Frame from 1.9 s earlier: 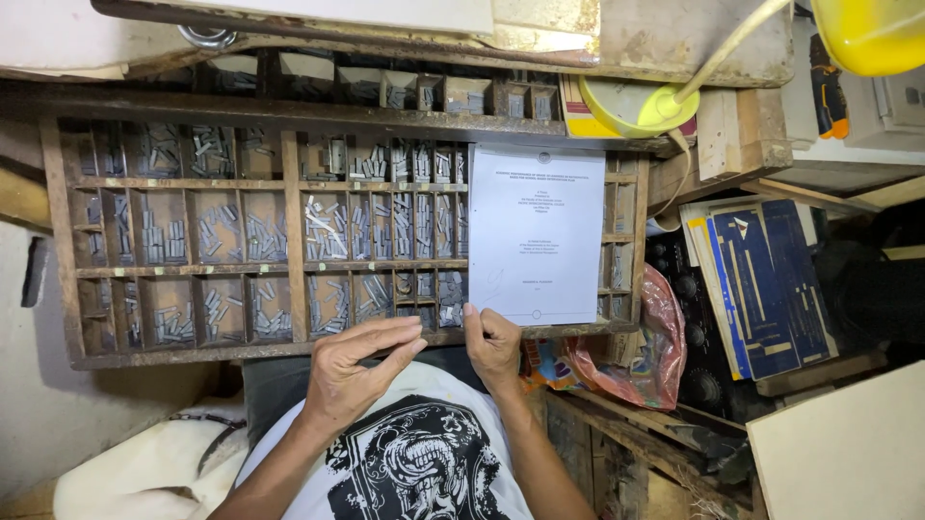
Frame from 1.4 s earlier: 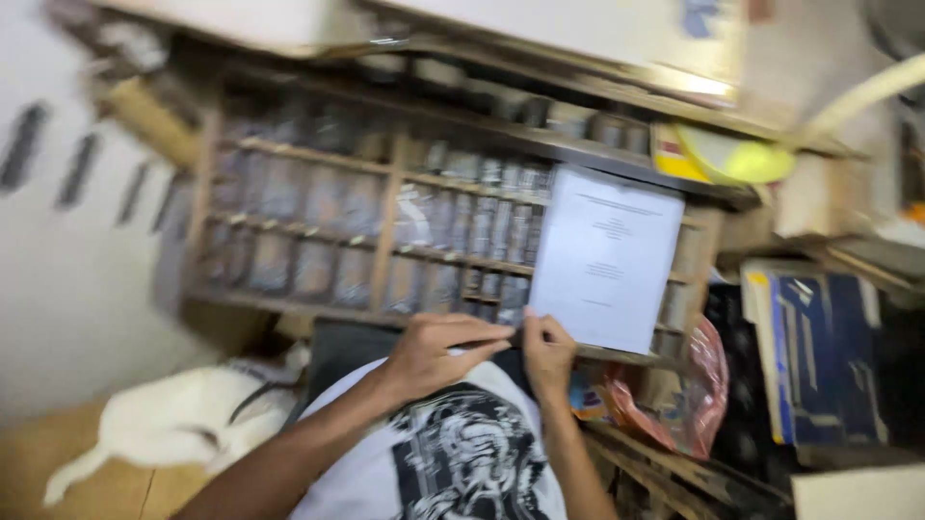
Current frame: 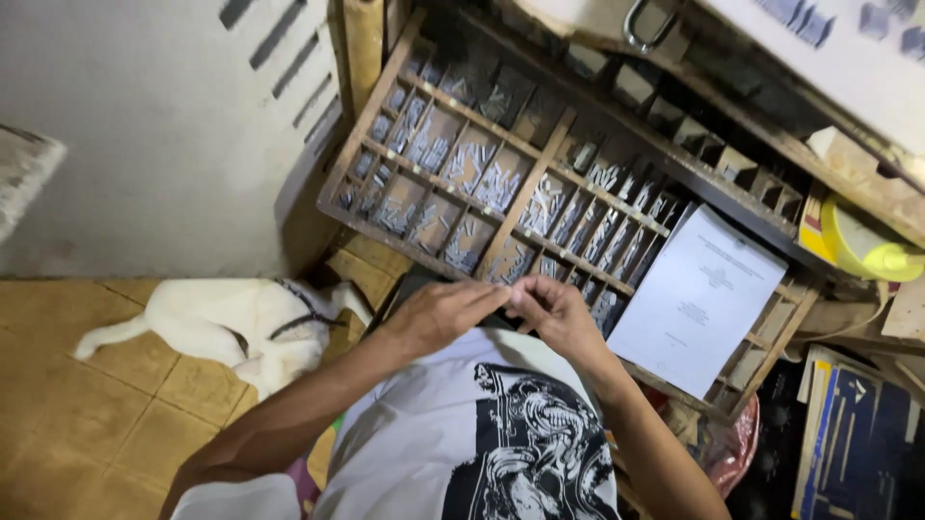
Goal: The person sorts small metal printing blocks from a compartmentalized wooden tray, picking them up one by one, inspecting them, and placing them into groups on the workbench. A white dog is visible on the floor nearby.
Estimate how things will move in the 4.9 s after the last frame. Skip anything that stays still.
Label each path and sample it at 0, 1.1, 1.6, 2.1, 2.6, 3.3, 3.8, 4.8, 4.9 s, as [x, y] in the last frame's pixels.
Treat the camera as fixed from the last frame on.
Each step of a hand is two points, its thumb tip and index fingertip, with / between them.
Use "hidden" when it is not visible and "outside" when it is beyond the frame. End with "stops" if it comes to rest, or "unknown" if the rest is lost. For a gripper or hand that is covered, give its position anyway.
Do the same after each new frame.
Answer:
row of metal type blocks: hidden hidden [419, 264] [431, 268] [493, 290] [592, 326] [569, 326] hidden hidden
small metal type piece: hidden hidden hidden [474, 169] [596, 289] [602, 324] hidden hidden hidden
left hand: [487, 298]/[509, 294] [440, 264]/[445, 258] [445, 265]/[442, 249] [461, 266]/[458, 248] [543, 290]/[551, 272] [584, 332]/[611, 318] [569, 332]/[596, 313] [466, 270]/[480, 260] [450, 273]/[462, 264]
right hand: [513, 294]/[510, 295] [442, 106]/[435, 110] [426, 95]/[425, 104] [472, 172]/[468, 170] [596, 293]/[593, 281] [612, 329]/[608, 321] [588, 326]/[571, 315] [498, 174]/[502, 173] [482, 124]/[481, 118]

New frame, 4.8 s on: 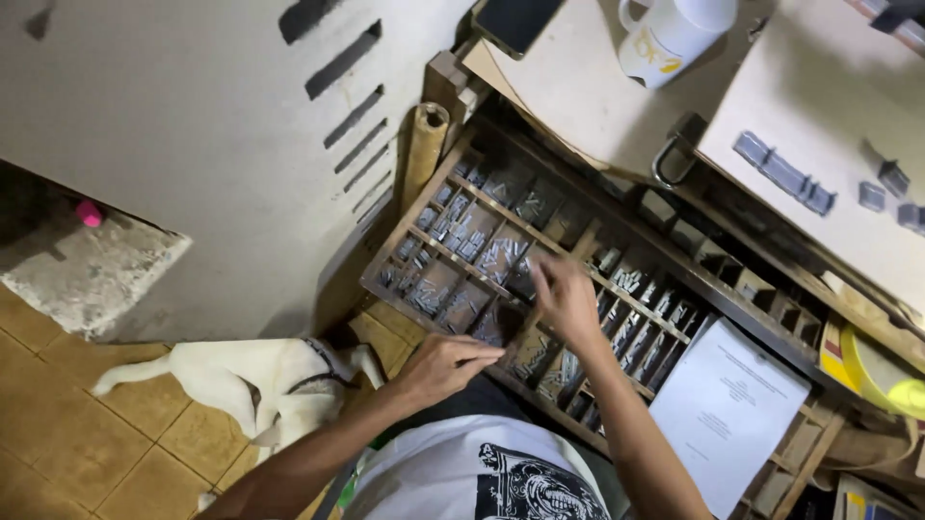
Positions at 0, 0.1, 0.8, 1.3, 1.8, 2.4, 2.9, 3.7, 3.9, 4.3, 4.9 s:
row of metal type blocks: hidden hidden [453, 340] [538, 356] [560, 401] [561, 396] [567, 402] [568, 402] [569, 403] [571, 402] [603, 413]
small metal type piece: hidden hidden [513, 220] [565, 358] hidden hidden hidden hidden hidden hidden hidden
left hand: [491, 358]/[505, 350] [475, 359]/[487, 351] [480, 337]/[487, 324] [548, 360]/[556, 338] [567, 407]/[585, 385] [556, 403]/[577, 381] [563, 408]/[585, 381] [560, 409]/[583, 386] [563, 410]/[587, 387] [566, 409]/[588, 385] [583, 420]/[604, 403]
right hand: [528, 270]/[532, 269] [517, 224]/[516, 218] [515, 234]/[516, 229] [566, 370]/[573, 365] [569, 402]/[554, 388] [582, 416]/[575, 401] [580, 414]/[576, 402] [579, 413]/[575, 401] [580, 414]/[576, 402] [582, 413]/[580, 402] [610, 423]/[603, 407]

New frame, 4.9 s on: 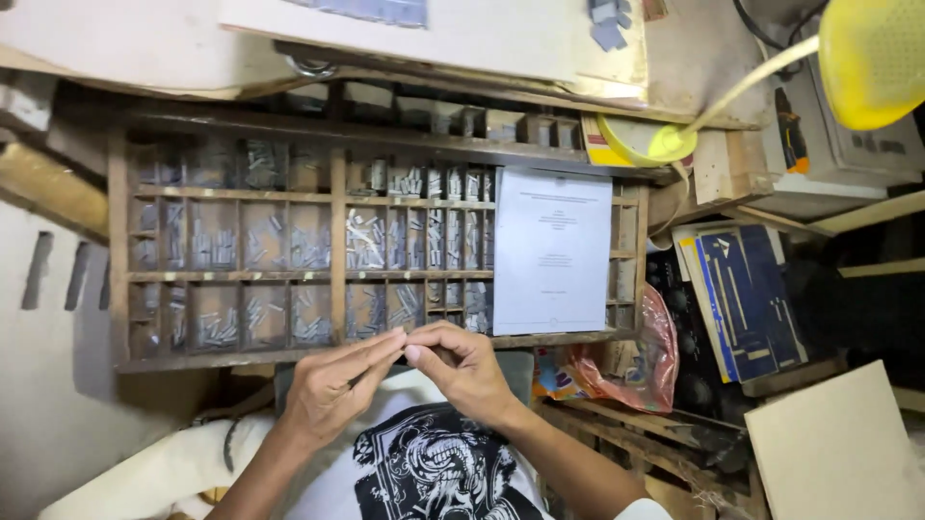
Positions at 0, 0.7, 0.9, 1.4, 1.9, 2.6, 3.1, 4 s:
row of metal type blocks: [403, 347] [428, 336] [427, 334] [425, 334] [429, 338] [431, 339] [430, 338] [423, 335]
left hand: [395, 363]/[399, 337] [422, 349]/[425, 326] [424, 348]/[425, 322] [428, 348]/[426, 319] [427, 337]/[439, 309] [427, 345]/[439, 314] [427, 342]/[437, 311] [409, 354]/[416, 307]
right hand: [409, 354]/[398, 342] [436, 347]/[425, 338] [438, 349]/[427, 337] [442, 347]/[431, 334] [445, 342]/[436, 336] [445, 335]/[438, 340] [445, 336]/[438, 335] [422, 347]/[423, 312]

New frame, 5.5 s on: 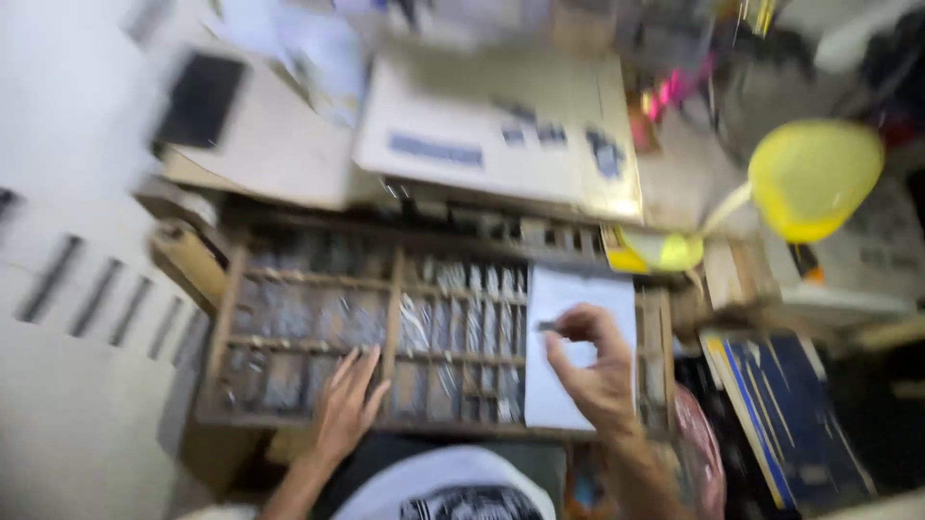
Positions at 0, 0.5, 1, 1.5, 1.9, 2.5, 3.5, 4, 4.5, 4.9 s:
row of metal type blocks: [548, 326] [521, 165] [522, 169] [522, 169] [522, 169] hidden [512, 163] [494, 164] stops
thin metal spacer: hidden hidden hidden [606, 170] [583, 160] [479, 164] stops
left hand: [386, 388]/[379, 354] [370, 384]/[360, 348] [371, 385]/[362, 350] [367, 385]/[362, 353] [370, 384]/[365, 355] [369, 384]/[366, 359] stops
right hand: [546, 335]/[561, 321] [517, 170]/[528, 160] [584, 150]/[571, 139] [606, 177]/[602, 180] [590, 168]/[582, 157] [491, 158]/[485, 161] [492, 166]/[494, 146] [476, 174]/[475, 160] [605, 172]/[601, 172] [592, 164]/[583, 162]

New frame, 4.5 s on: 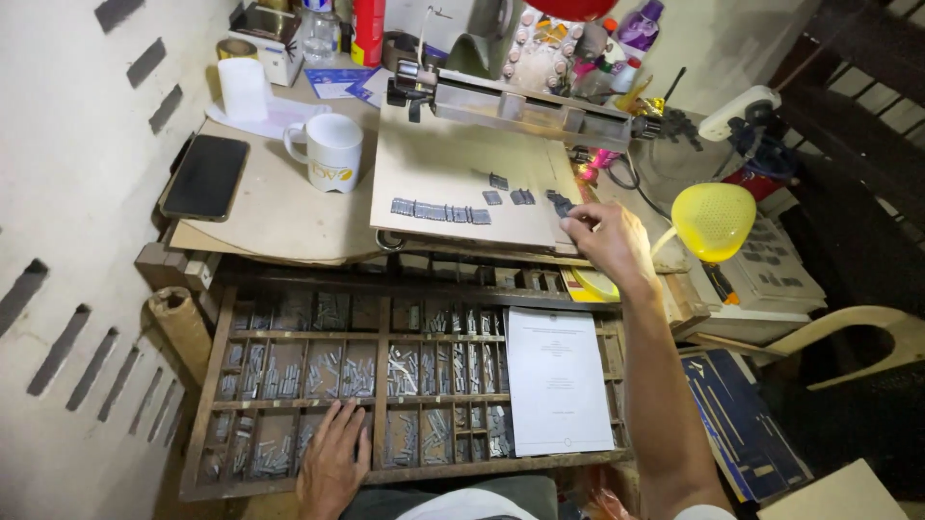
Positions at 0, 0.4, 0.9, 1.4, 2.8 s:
thin metal spacer: [565, 215] [557, 205] [495, 208] [494, 215] [481, 217]
right hand: [566, 218]/[563, 218] [558, 211]/[551, 211] [495, 214]/[488, 223] [485, 229]/[475, 197] [499, 429]/[494, 430]

